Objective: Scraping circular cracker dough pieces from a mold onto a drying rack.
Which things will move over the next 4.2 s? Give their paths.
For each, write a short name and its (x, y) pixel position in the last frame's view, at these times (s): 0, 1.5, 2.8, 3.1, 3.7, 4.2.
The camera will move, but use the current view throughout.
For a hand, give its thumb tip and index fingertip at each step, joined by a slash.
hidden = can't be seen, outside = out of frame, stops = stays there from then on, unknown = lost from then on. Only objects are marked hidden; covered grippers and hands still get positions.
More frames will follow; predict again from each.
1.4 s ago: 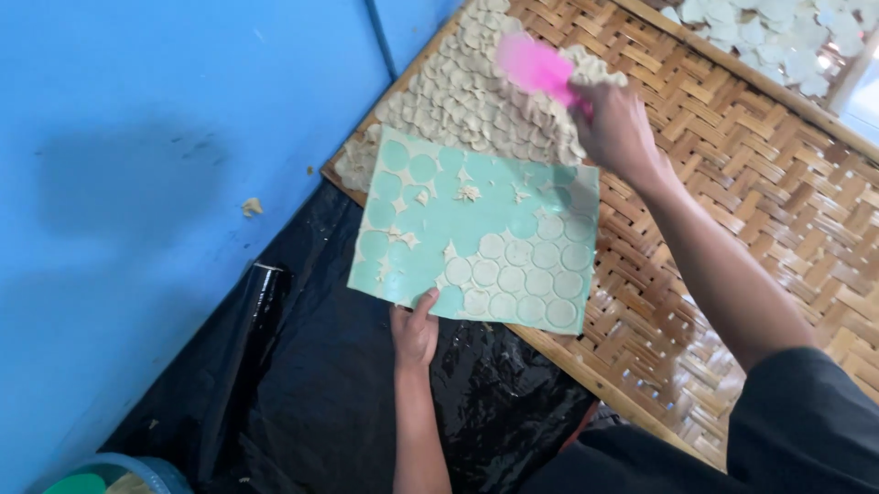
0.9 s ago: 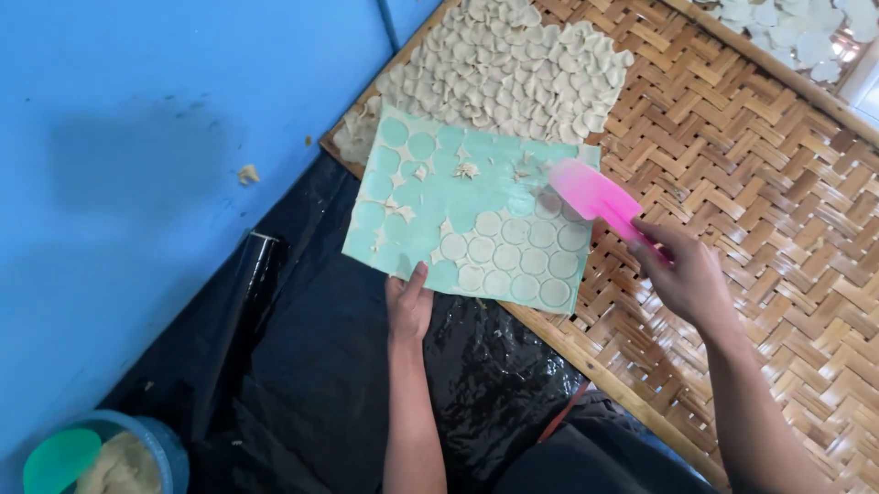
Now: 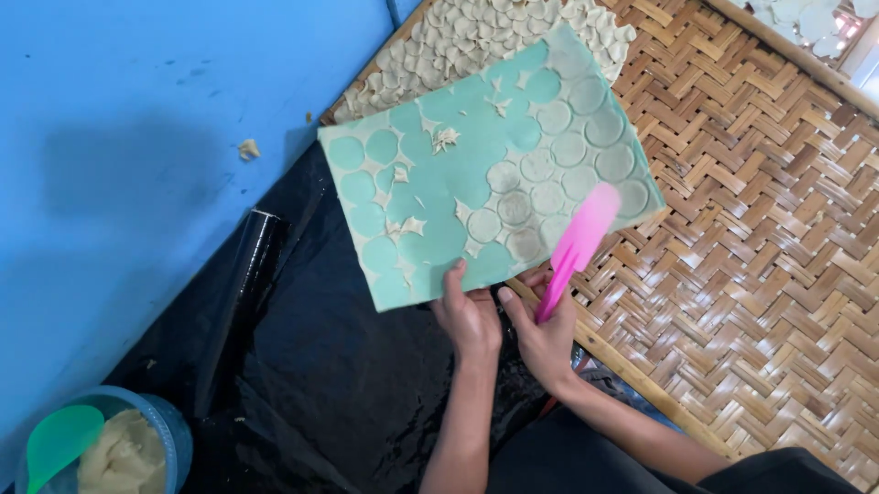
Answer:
green cracker mold sheet: (488, 172) (454, 249) (432, 205) (434, 204) (433, 206) (433, 220)
pink plastic spatula: (577, 248) (581, 175) (543, 198) (541, 203) (551, 205) (587, 144)
round cracker dough piece: hidden (510, 241) (510, 241) (492, 178) (507, 177) (545, 102)
left hand: (459, 265)/(449, 246) (411, 289)/(410, 260) (411, 258)/(403, 229) (411, 257)/(405, 229) (410, 256)/(405, 230) (398, 267)/(394, 238)
right hand: (507, 291)/(528, 284) (599, 216)/(597, 219) (562, 234)/(564, 217) (562, 236)/(564, 223) (581, 239)/(568, 238) (617, 176)/(603, 186)

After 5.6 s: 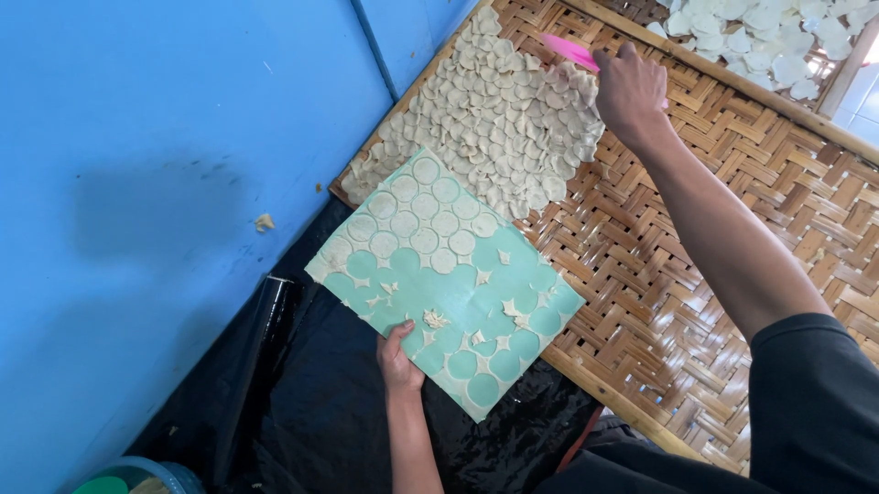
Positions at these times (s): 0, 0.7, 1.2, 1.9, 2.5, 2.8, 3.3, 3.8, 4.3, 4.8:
pink plastic spatula: (581, 56) (499, 185) (493, 186) (493, 186) (486, 192) (498, 175) (545, 47) (547, 47) (528, 81) (513, 193)
round cracker dough piece: (426, 170) (426, 170) (426, 170) (426, 170) (424, 185) (437, 162) (508, 24) (505, 34) hidden hidden
right hand: (607, 67)/(596, 54) (519, 210)/(522, 197) (513, 212)/(513, 197) (515, 212)/(515, 198) (514, 218)/(505, 210) (525, 202)/(515, 198) (556, 72)/(558, 73) (557, 68)/(559, 74) (560, 109)/(554, 100) (537, 221)/(540, 206)

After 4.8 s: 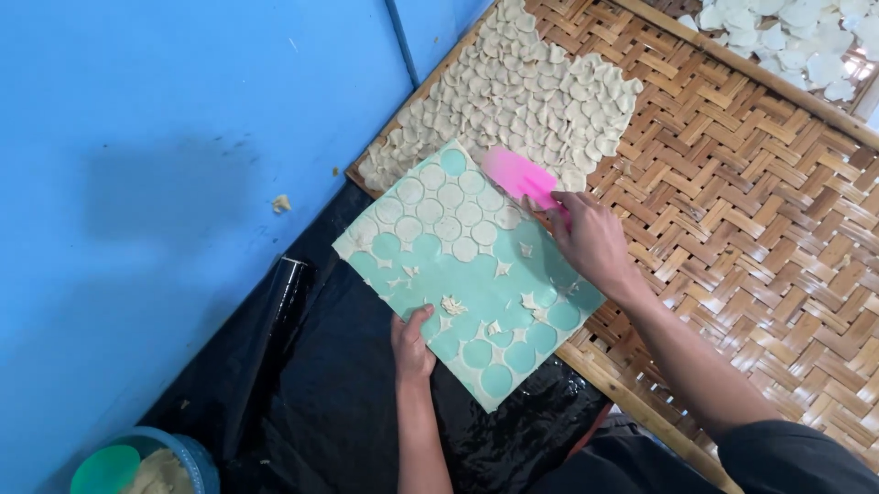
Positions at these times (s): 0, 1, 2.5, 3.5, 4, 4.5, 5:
pink plastic spatula: (529, 182) (527, 191) (585, 34) (524, 116) (492, 174) (491, 179) (488, 183)
round cracker dough piece: (471, 182) (471, 182) (548, 11) hidden hidden hidden hidden
right hand: (552, 212)/(555, 197) (549, 218)/(552, 203) (600, 58)/(596, 63) (561, 143)/(552, 135) (518, 197)/(522, 186) (520, 201)/(516, 188) (513, 209)/(509, 197)

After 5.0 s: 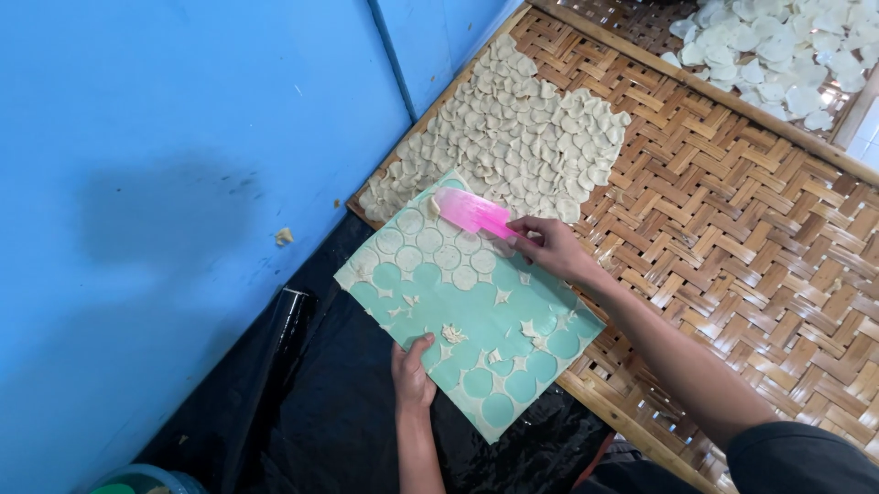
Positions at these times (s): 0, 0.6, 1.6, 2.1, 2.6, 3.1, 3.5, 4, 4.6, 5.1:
green cracker mold sheet: (470, 302) (471, 304) (471, 301) (472, 305) (473, 304) (474, 307) (469, 319) (507, 330) (519, 337) (518, 329)
pink plastic spatula: (485, 217) (493, 208) (479, 222) (566, 122) (573, 90) (586, 81) (578, 225) (631, 326) (640, 325) (648, 326)
round cracker dough piece: (434, 206) (434, 208) (433, 199) (530, 93) (538, 71) hidden hidden hidden hidden hidden
left hand: (428, 336)/(422, 313) (430, 338)/(423, 314) (430, 336)/(425, 314) (431, 337)/(426, 315) (431, 339)/(427, 318) (432, 339)/(426, 318) (428, 351)/(426, 320) (459, 355)/(463, 324) (467, 361)/(470, 329) (468, 353)/(472, 330)
right hand: (510, 242)/(506, 230) (520, 233)/(519, 221) (513, 237)/(499, 238) (580, 154)/(576, 156) (585, 112)/(587, 111) (608, 111)/(608, 94) (613, 259)/(612, 240) (651, 378)/(656, 353) (656, 377)/(667, 356) (663, 371)/(675, 359)

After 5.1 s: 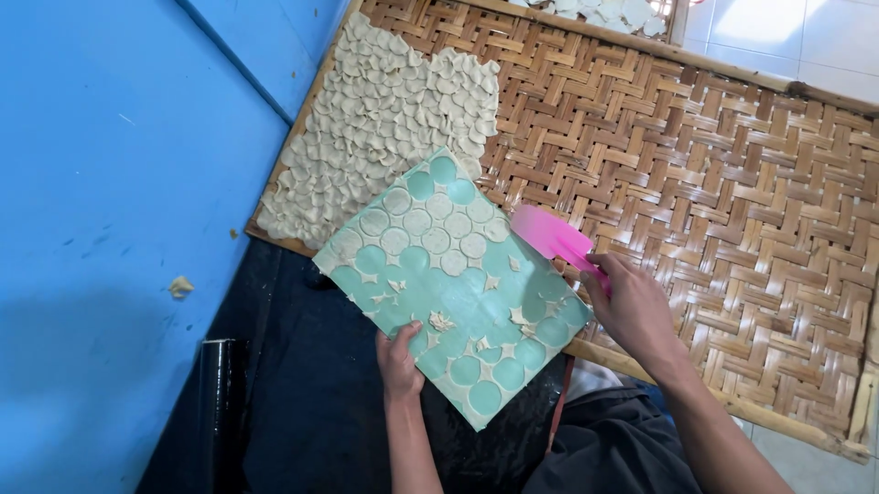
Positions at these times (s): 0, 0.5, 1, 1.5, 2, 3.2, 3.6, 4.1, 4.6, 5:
green cracker mold sheet: (455, 285) (456, 288) (455, 287) (456, 287) (455, 288) (452, 286) (454, 287) (458, 287) (453, 282) (420, 271)
pink plastic spatula: (562, 242) (556, 244) (549, 241) (546, 239) (542, 241) (546, 221) (500, 81) (468, 54) (469, 35) (455, 188)
round cracker dough piece: (497, 231) (497, 231) (497, 231) (497, 231) (488, 229) (485, 200) (450, 60) (418, 43) hidden hidden
left hand: (415, 324)/(413, 302) (417, 325)/(410, 301) (415, 323)/(410, 300) (414, 325)/(411, 303) (414, 325)/(411, 304) (412, 326)/(407, 304) (413, 327)/(410, 306) (414, 326)/(410, 306) (412, 325)/(407, 304) (383, 318)/(382, 298)
right hand: (584, 275)/(592, 262) (573, 273)/(583, 262) (569, 271)/(575, 258) (564, 271)/(571, 257) (563, 273)/(568, 260) (578, 254)/(566, 251) (524, 107)/(523, 105) (487, 68)/(492, 68) (498, 57)/(498, 46) (487, 214)/(487, 197)

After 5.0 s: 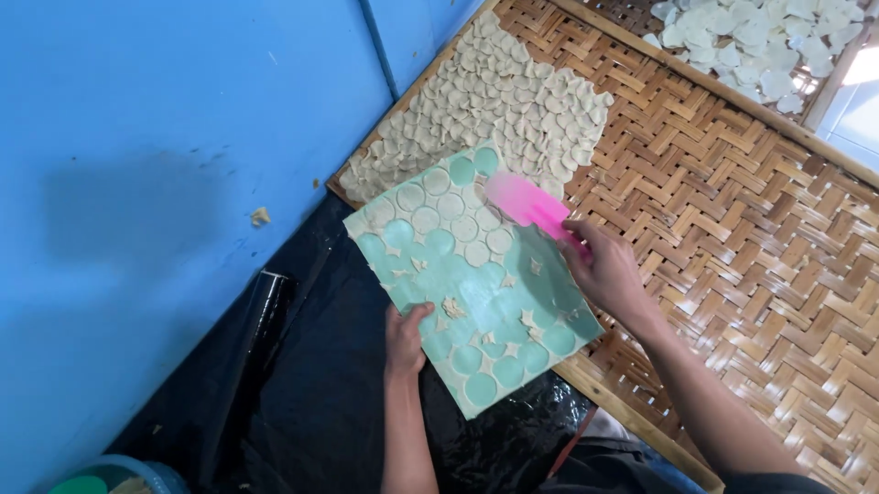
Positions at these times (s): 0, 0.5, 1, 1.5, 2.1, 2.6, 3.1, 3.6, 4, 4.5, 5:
pink plastic spatula: (537, 207) (520, 206) (506, 213) (501, 225) (528, 212) (520, 214) (517, 217) (521, 206) (553, 94) (523, 20) (530, 15)
round cracker dough piece: (474, 195) (474, 195) (474, 195) (474, 195) (474, 195) (474, 195) (470, 199) (472, 180) (515, 66) outside (494, 2)
right hand: (561, 242)/(566, 225) (547, 235)/(549, 220) (531, 243)/(534, 228) (531, 251)/(529, 238) (553, 240)/(553, 224) (545, 242)/(546, 228) (548, 246)/(542, 234) (551, 236)/(542, 237) (571, 124)/(564, 127) (535, 40)/(535, 47) (540, 35)/(543, 41)

